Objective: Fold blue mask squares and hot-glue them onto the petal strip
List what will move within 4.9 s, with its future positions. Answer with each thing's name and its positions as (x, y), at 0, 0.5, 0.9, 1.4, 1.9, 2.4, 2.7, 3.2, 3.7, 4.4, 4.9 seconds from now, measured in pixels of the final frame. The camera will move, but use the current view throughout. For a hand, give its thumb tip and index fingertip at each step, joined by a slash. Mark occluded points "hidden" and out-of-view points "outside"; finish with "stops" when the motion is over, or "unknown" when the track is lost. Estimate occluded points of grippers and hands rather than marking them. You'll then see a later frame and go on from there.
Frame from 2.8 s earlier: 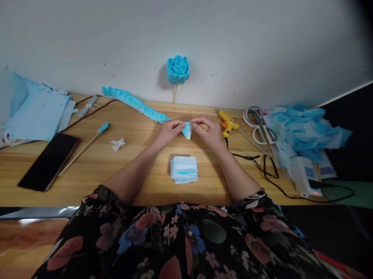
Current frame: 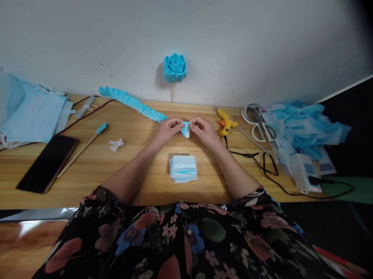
folded blue mask square: (185, 129) (181, 122) (182, 122) (182, 122) (183, 121) (184, 122) (184, 122) (186, 122) (185, 122) (186, 121) (187, 119)
left hand: (187, 123)/(182, 127) (179, 116)/(178, 120) (181, 117)/(179, 122) (183, 118)/(181, 121) (185, 119)/(181, 122) (185, 120)/(182, 123) (185, 120)/(182, 123) (186, 120)/(183, 123) (189, 127)/(181, 129) (182, 117)/(180, 122) (180, 115)/(176, 127)
right hand: (188, 125)/(190, 128) (189, 126)/(185, 117) (186, 127)/(182, 128) (185, 128)/(184, 128) (186, 126)/(187, 127) (186, 125)/(189, 125) (186, 125)/(190, 125) (186, 124)/(190, 113) stops

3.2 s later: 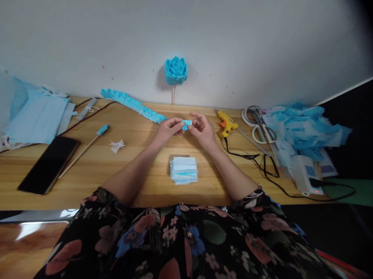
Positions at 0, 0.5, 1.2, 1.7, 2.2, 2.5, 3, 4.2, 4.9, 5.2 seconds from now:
left hand: (187, 122)/(184, 124) (190, 128)/(182, 131) (183, 119)/(180, 123) (180, 117)/(177, 129) (184, 124)/(183, 123) (184, 125)/(181, 127) (186, 125)/(182, 127) (181, 119)/(178, 127) stops
right hand: (187, 126)/(190, 115) (187, 125)/(189, 114) (187, 125)/(189, 115) (189, 124)/(189, 114) (187, 127)/(186, 116) (186, 128)/(185, 117) (187, 127)/(185, 117) (200, 119)/(197, 109) (190, 123)/(191, 128) (189, 124)/(191, 128)

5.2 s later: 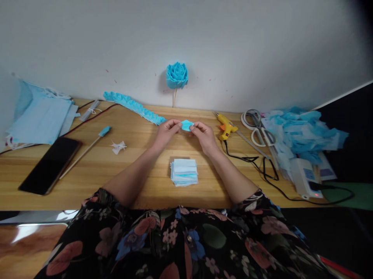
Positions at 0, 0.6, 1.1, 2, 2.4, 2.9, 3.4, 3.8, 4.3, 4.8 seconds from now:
left hand: (182, 123)/(180, 127) (182, 121)/(184, 126) (183, 125)/(184, 122) (189, 131)/(185, 129) (190, 129)/(186, 124) (187, 129)/(182, 132) (187, 130)/(181, 136) (186, 129)/(181, 133) (189, 127)/(185, 130) (188, 128)/(182, 133)
right hand: (189, 127)/(191, 130) (187, 130)/(185, 123) (195, 123)/(194, 118) (191, 123)/(194, 115) (192, 123)/(193, 115) (192, 123)/(190, 117) (187, 127)/(188, 119) (195, 122)/(191, 118) (189, 126)/(192, 115) (192, 124)/(190, 116)

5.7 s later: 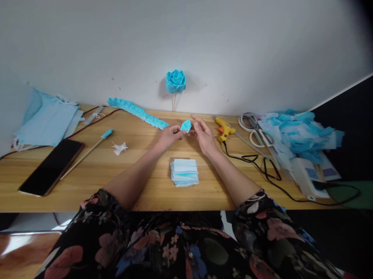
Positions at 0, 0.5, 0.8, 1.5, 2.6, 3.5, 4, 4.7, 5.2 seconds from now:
yellow hot glue gun: (224, 129) (224, 129) (224, 129) (222, 135) (253, 117) (213, 135) (210, 136) (210, 134) (212, 133)
left hand: (186, 131)/(181, 136) (187, 135)/(180, 140) (188, 132)/(182, 141) (184, 125)/(180, 128) (179, 123)/(176, 126) (179, 122)/(177, 126) (180, 122)/(177, 127) stops
right hand: (193, 122)/(189, 117) (186, 129)/(186, 119) (189, 126)/(188, 119) (217, 115)/(214, 119) (246, 133)/(247, 129) (208, 138)/(204, 145) (204, 140)/(205, 151) (203, 138)/(206, 151) (205, 136)/(208, 149)

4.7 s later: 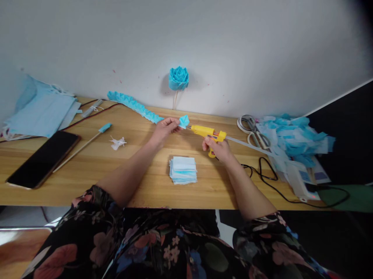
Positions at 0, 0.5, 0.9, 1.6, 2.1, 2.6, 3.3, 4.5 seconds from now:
folded blue mask square: (184, 122) (184, 123) (185, 123) (182, 120) (182, 122) (157, 86) (94, 115) (146, 106)
yellow hot glue gun: (210, 133) (212, 132) (212, 131) (216, 129) (224, 128) (214, 122) (221, 129) (221, 129)
blue petal strip: (135, 105) (135, 105) (135, 105) (135, 105) (135, 105) (135, 105) (145, 110) (176, 129)
left hand: (181, 120)/(179, 124) (182, 121)/(180, 126) (182, 122)/(180, 126) (179, 119)/(177, 123) (179, 120)/(176, 124) (153, 86)/(153, 96) (89, 116)/(91, 123) (143, 106)/(142, 111)
right hand: (204, 136)/(206, 150) (205, 135)/(207, 148) (205, 134)/(208, 148) (211, 130)/(206, 134) (231, 118)/(217, 131) (205, 126)/(207, 132) (171, 127)/(170, 121) (157, 110)/(158, 113)

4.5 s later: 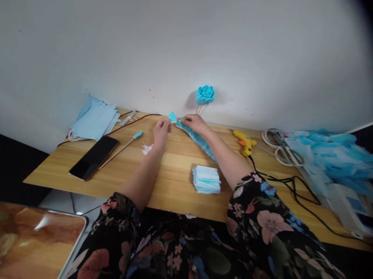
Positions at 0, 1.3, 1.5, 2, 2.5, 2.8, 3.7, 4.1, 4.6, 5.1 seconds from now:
folded blue mask square: (173, 118) (190, 127) (190, 128) (190, 128) (192, 126) stops
blue petal strip: (198, 139) (212, 151) (211, 151) (211, 151) (211, 151) (210, 150) stops
left hand: (170, 117)/(169, 122) (187, 126)/(183, 130) (187, 127)/(183, 130) (188, 127)/(183, 130) (188, 125)/(187, 127) (190, 124)/(188, 130) (190, 126)/(185, 131) stops
right hand: (181, 121)/(182, 124) (196, 130)/(194, 125) (196, 129)/(192, 123) (195, 128)/(192, 126) (196, 127)/(197, 128) (198, 124)/(198, 125) (194, 126)/(191, 117) stops

